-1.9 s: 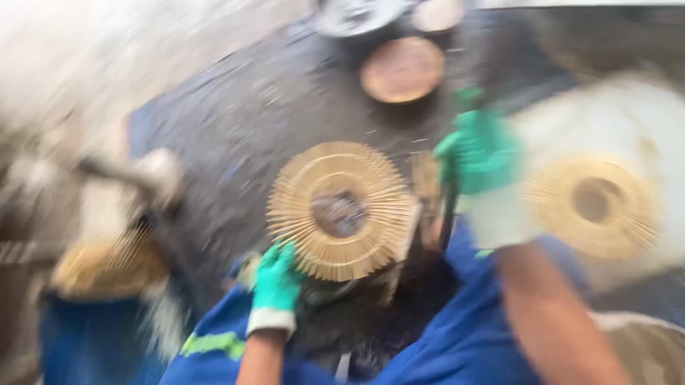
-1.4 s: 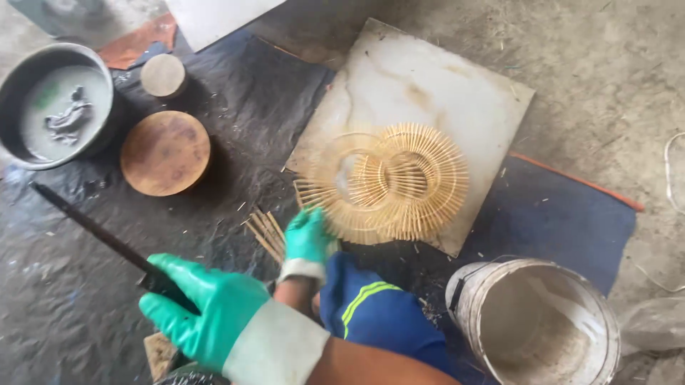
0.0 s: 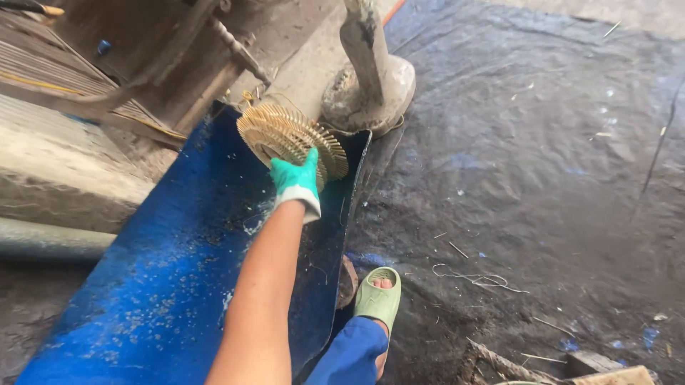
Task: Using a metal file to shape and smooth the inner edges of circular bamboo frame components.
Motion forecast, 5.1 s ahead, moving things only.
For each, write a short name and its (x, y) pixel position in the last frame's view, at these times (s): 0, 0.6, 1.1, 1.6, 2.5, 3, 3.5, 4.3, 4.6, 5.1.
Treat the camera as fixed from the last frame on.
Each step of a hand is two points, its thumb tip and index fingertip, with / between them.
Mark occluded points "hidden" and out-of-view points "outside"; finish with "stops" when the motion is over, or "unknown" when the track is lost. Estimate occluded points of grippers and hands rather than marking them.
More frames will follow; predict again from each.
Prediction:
circular spoked bamboo frame: (285, 143) (235, 212) (391, 374) outside outside outside outside outside outside outside
left hand: (316, 153)/(274, 158) (231, 242)/(231, 234) (307, 304)/(313, 278) outside outside/(517, 363) outside/(548, 356) outside/(550, 355) outside/(568, 377) outside outside/(549, 360)

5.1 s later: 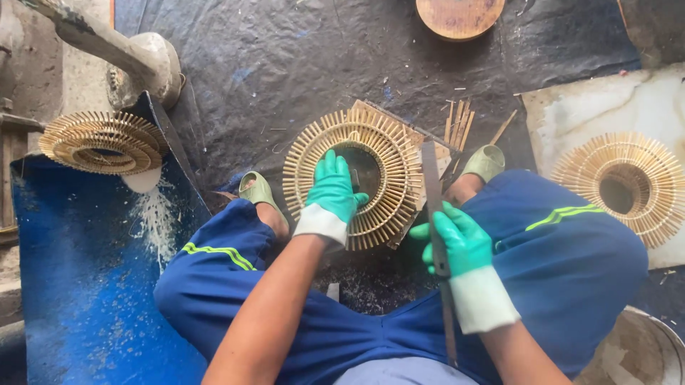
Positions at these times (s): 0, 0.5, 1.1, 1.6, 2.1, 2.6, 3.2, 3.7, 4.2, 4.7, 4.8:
long dark metal file: (441, 255) (450, 264) (464, 273) (437, 257) (463, 273) (458, 268) (453, 273) (457, 270) (431, 248) (452, 261) (462, 272)
left hand: (366, 199)/(341, 155) (363, 202)/(341, 158) (356, 203)/(348, 160) (370, 206)/(355, 159) (367, 210)/(359, 161) (363, 211)/(359, 163) (369, 205)/(358, 163) (356, 211)/(362, 173) (366, 205)/(349, 158) (359, 209)/(351, 160) (355, 211)/(353, 162)
right hand: (442, 217)/(438, 204) (446, 225)/(440, 213) (450, 232)/(444, 222) (429, 219)/(422, 211) (457, 233)/(452, 221) (446, 228)/(439, 218) (447, 234)/(444, 222) (445, 231)/(439, 218) (421, 212)/(415, 204) (443, 225)/(439, 216) (445, 229)/(438, 219)

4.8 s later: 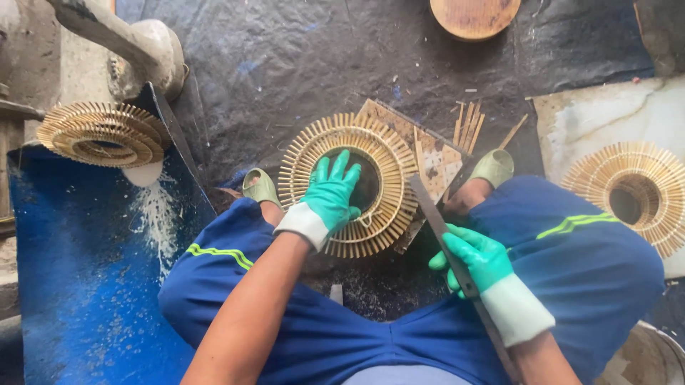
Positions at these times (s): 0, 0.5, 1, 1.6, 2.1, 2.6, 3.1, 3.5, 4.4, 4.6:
long dark metal file: (466, 280) (434, 262) (456, 281) (449, 273) (454, 273) (435, 254) hidden hidden hidden hidden
circular spoked bamboo frame: (350, 183) (349, 181) (347, 176) (345, 175) (349, 175) (354, 174) (358, 184) (350, 188) (337, 176) (341, 181)
left hand: (357, 214)/(356, 164) (367, 204)/(347, 156) (364, 204)/(348, 154) (362, 204)/(361, 160) (353, 203)/(365, 164) (366, 201)/(345, 156) (310, 198)/(308, 181) (323, 203)/(308, 181) (348, 252)/(330, 205) (334, 243)/(344, 215)
right hand: (450, 236)/(442, 225) (421, 222)/(415, 211) (443, 239)/(436, 228) (439, 229)/(433, 219) (446, 230)/(441, 218) (424, 215)/(417, 206) (441, 175)/(456, 149) (353, 143)/(369, 141) (361, 92)/(373, 87) (422, 97)/(432, 90)

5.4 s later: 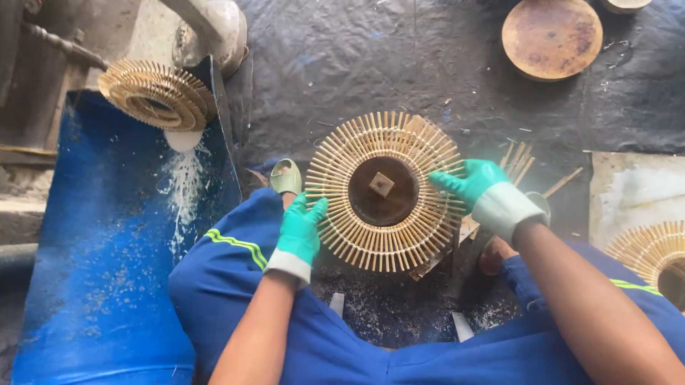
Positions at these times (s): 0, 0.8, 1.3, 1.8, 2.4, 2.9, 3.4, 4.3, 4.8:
long dark metal file: hidden hidden (444, 206) (490, 241) (477, 336) (468, 333) (474, 330) stops
left hand: (323, 200)/(322, 187) (394, 235)/(399, 162) (398, 233)/(395, 166) (405, 229)/(402, 167) (396, 237)/(416, 172) (403, 232)/(418, 174) (406, 232)/(419, 178) (407, 235)/(415, 175) (407, 233)/(416, 183)
right hand: (432, 177)/(441, 182) (448, 175)/(457, 191) (436, 207)/(458, 203) (503, 219)/(496, 209) (488, 295)/(467, 295) (481, 291)/(465, 292) (484, 291)/(463, 289) stops

